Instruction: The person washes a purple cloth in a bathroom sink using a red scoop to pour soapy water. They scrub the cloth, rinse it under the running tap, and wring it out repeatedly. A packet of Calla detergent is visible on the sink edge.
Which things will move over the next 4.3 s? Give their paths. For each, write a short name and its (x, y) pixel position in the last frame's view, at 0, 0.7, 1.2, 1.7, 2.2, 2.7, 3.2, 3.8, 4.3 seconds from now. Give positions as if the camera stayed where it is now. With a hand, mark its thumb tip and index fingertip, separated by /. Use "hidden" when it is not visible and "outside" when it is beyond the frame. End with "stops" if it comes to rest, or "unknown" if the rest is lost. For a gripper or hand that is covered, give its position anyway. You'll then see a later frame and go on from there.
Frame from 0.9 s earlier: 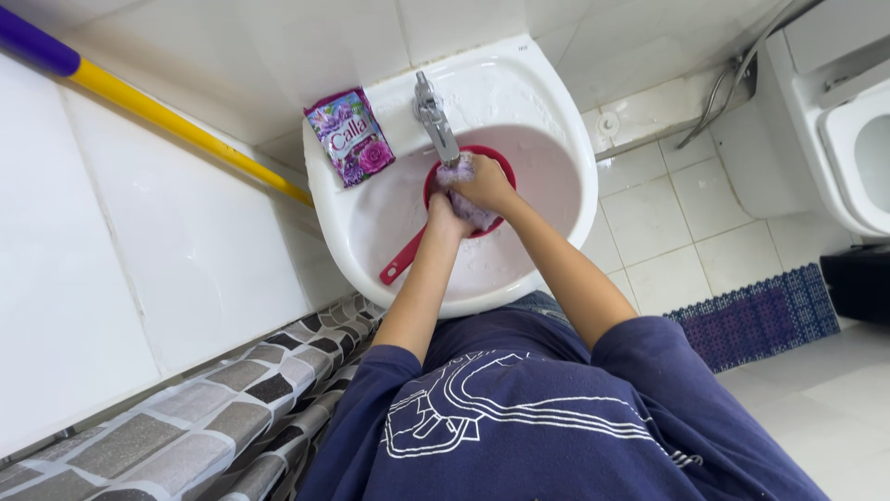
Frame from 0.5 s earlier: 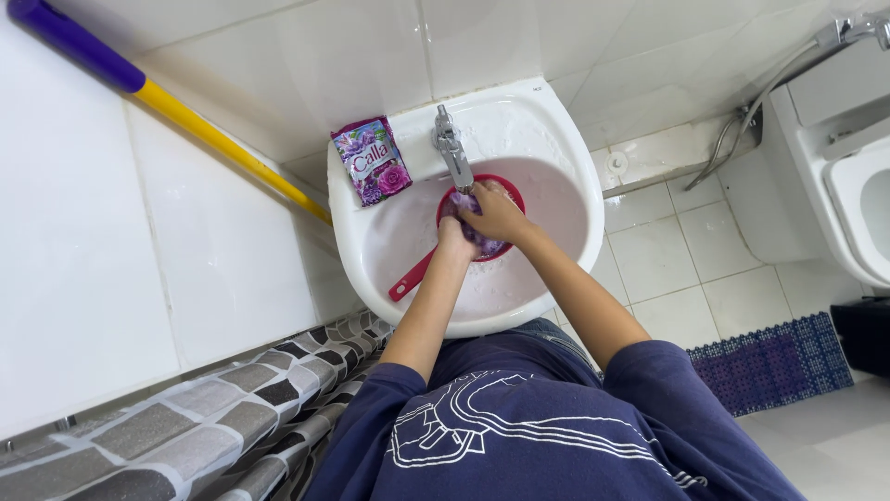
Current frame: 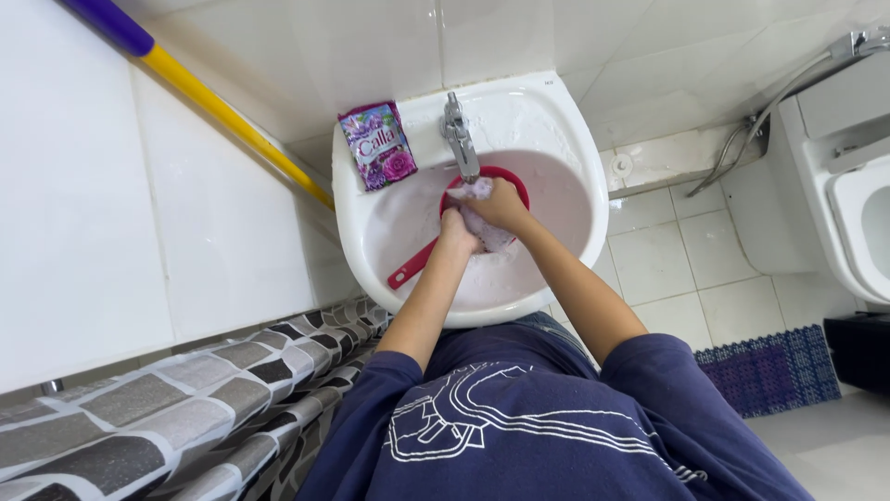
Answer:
purple cloth: (480, 216) (467, 199) (463, 202) (458, 201) (462, 203) (482, 204) (465, 200) (477, 199) (471, 215)
left hand: (461, 201)/(483, 191) (451, 206)/(471, 194) (447, 207)/(464, 191) (452, 206)/(470, 190) (449, 204)/(467, 192) (460, 196)/(479, 188) (449, 197)/(465, 188) (457, 191)/(482, 188) (447, 219)/(432, 203)
right hand: (463, 202)/(481, 194) (473, 216)/(475, 189) (454, 211)/(464, 178) (455, 211)/(453, 185) (469, 217)/(471, 187) (461, 202)/(474, 182) (464, 210)/(474, 185) (471, 208)/(478, 186) (483, 230)/(474, 203)

